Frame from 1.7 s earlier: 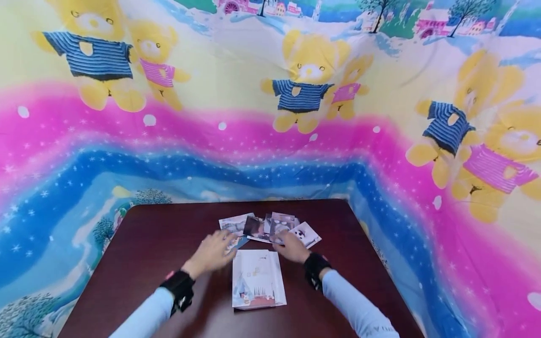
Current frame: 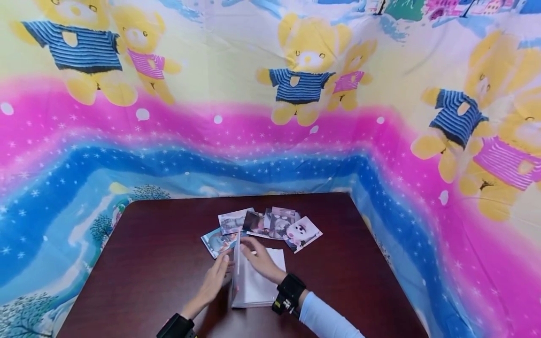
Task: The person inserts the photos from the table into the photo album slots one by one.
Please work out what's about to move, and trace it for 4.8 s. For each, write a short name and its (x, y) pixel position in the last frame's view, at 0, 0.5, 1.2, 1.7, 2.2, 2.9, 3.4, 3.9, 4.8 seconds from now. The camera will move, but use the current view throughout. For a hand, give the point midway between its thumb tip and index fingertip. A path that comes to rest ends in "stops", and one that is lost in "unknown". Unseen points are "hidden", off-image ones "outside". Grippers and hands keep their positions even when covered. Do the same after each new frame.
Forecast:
white photo album: (255, 277) (239, 276) (242, 279) stops
white puppy photo: (302, 234) (302, 234) (302, 234) (302, 234) (301, 233) (301, 234) (304, 238) (306, 238) (270, 259)
left hand: (229, 254) (199, 264) (201, 279) (213, 281) (246, 286) (248, 290) (247, 287) (251, 279) (254, 262)
right hand: (241, 243) (235, 291) (248, 297) (260, 275) (308, 233) (310, 234) (315, 240) (322, 237) (278, 271)

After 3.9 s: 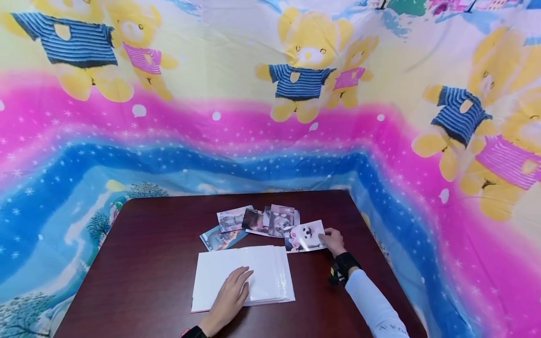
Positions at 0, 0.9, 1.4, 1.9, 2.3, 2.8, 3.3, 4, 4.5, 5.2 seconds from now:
white puppy photo: (305, 237) (269, 258) (263, 258) (263, 237) (258, 216) (257, 218) (258, 228) (256, 233) (255, 245) (255, 262)
left hand: (250, 278) (253, 261) (247, 257) (244, 255) (257, 262) (257, 264) (258, 264) (258, 265) (262, 289) (261, 290)
right hand: (321, 235) (277, 269) (275, 255) (275, 235) (270, 216) (267, 219) (268, 225) (264, 222) (259, 226) (258, 241)

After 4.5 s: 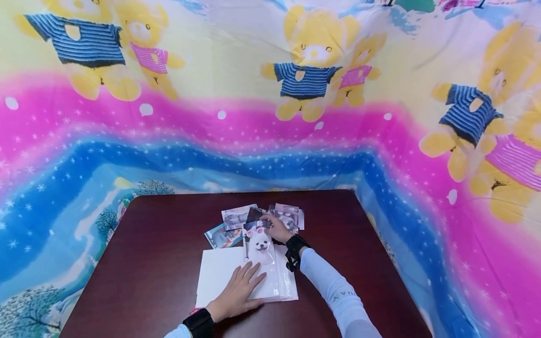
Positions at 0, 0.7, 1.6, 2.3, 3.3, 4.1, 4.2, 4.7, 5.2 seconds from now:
white puppy photo: (259, 244) (259, 260) (260, 269) (233, 263) hidden hidden hidden hidden hidden
left hand: (266, 288) (264, 289) (264, 287) (229, 238) (214, 261) (216, 234) (216, 234) (205, 228) (210, 224)
right hand: (263, 225) (262, 240) (264, 245) (239, 264) (267, 277) stops

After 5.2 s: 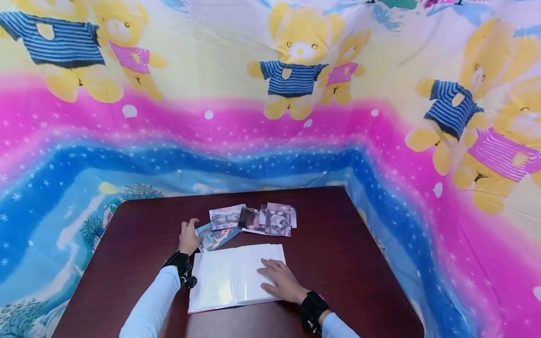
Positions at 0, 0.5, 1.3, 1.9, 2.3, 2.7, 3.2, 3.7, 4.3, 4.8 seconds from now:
teal hamster photo: (216, 235) (214, 228) (207, 247) (237, 248) (242, 251) (244, 249) (251, 237) (251, 225) (253, 218) (251, 226)
left hand: (201, 227) (194, 221) (190, 251) (220, 261) (227, 264) (228, 261) (237, 265) (248, 261) stops
right hand: (259, 278) (259, 278) (258, 276) (253, 245) (255, 247) (257, 244) (264, 232) (266, 222) (266, 220) (265, 224)

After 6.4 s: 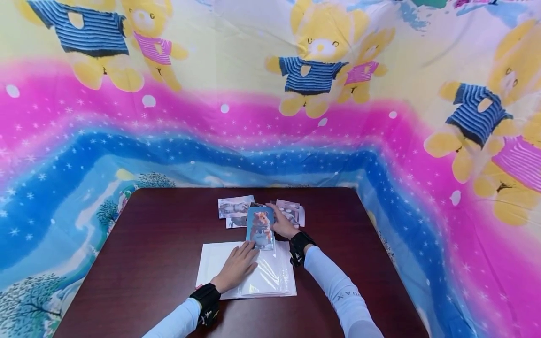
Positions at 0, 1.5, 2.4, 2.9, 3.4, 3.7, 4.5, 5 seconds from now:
teal hamster photo: (260, 229) (260, 245) (260, 250) (261, 254) (260, 261) (260, 263) (260, 260) hidden
left hand: (257, 258) (257, 256) (257, 257) (257, 256) (258, 256) (258, 256) (250, 243) (224, 231)
right hand: (269, 215) (265, 232) (266, 235) (266, 238) (266, 241) (266, 242) (263, 229) (242, 255)

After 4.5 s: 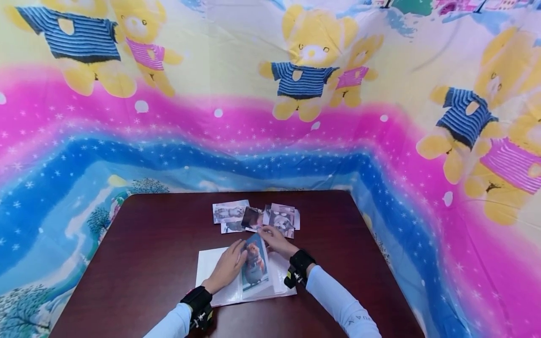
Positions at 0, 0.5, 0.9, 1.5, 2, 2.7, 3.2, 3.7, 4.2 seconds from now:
pastel kitten photo: (231, 211) (231, 211) (231, 211) (231, 211) (230, 210) (221, 208) (226, 212) (240, 221) (247, 238)
left hand: (245, 247) (219, 236) (213, 245) (211, 222) (215, 221) (208, 221) (214, 230) (225, 238) (231, 241)
right hand: (258, 233) (237, 260) (250, 262) (253, 264) (254, 264) (244, 249) (236, 228) (253, 230) (260, 241)

